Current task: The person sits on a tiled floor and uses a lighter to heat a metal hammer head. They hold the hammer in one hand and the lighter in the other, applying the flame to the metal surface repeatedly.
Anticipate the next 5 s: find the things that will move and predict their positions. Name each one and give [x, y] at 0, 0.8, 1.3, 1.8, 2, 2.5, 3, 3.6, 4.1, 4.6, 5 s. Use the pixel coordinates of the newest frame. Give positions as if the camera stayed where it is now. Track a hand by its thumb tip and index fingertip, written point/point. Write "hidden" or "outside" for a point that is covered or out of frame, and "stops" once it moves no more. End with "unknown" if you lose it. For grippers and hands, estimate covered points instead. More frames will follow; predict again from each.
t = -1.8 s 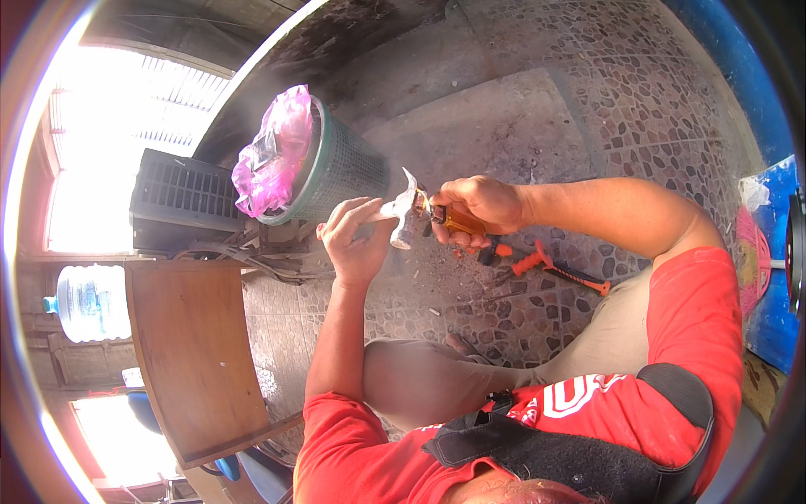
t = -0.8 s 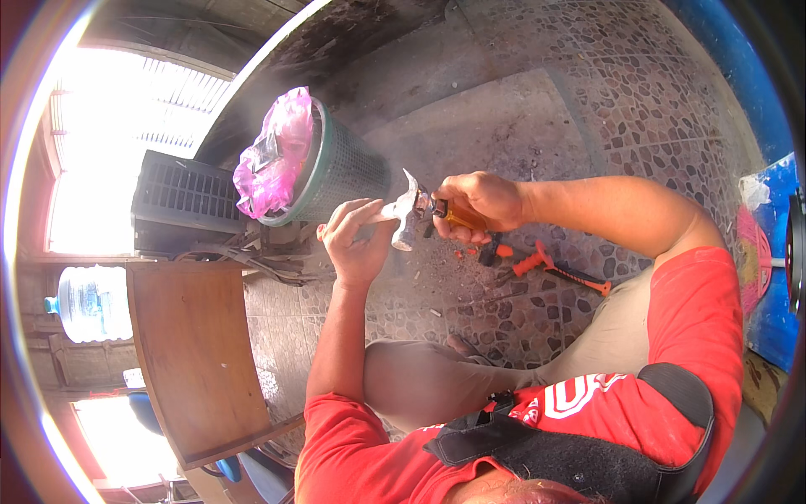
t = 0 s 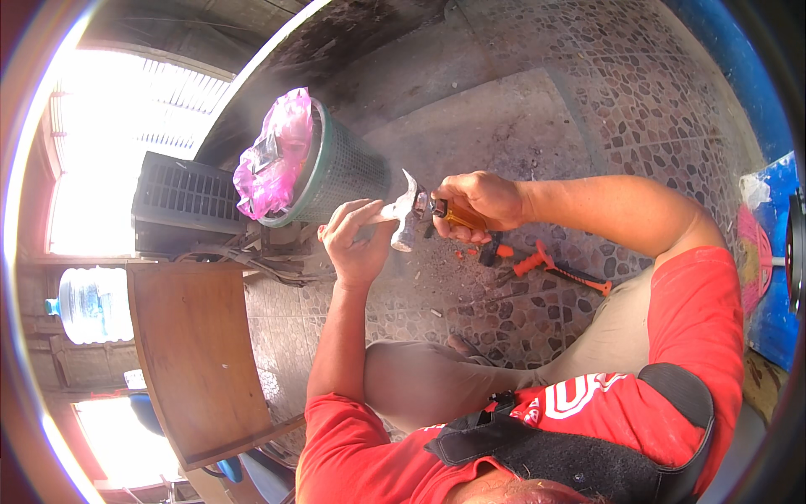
orange lighter: [461, 215] [510, 197] hidden hidden hidden hidden hidden hidden hidden hidden hidden
right hand: [439, 189]/[445, 232] [496, 182]/[521, 204] [500, 197]/[524, 204] [505, 197]/[531, 200] [505, 197]/[532, 200] [506, 198]/[531, 201] [507, 198]/[532, 199] stops

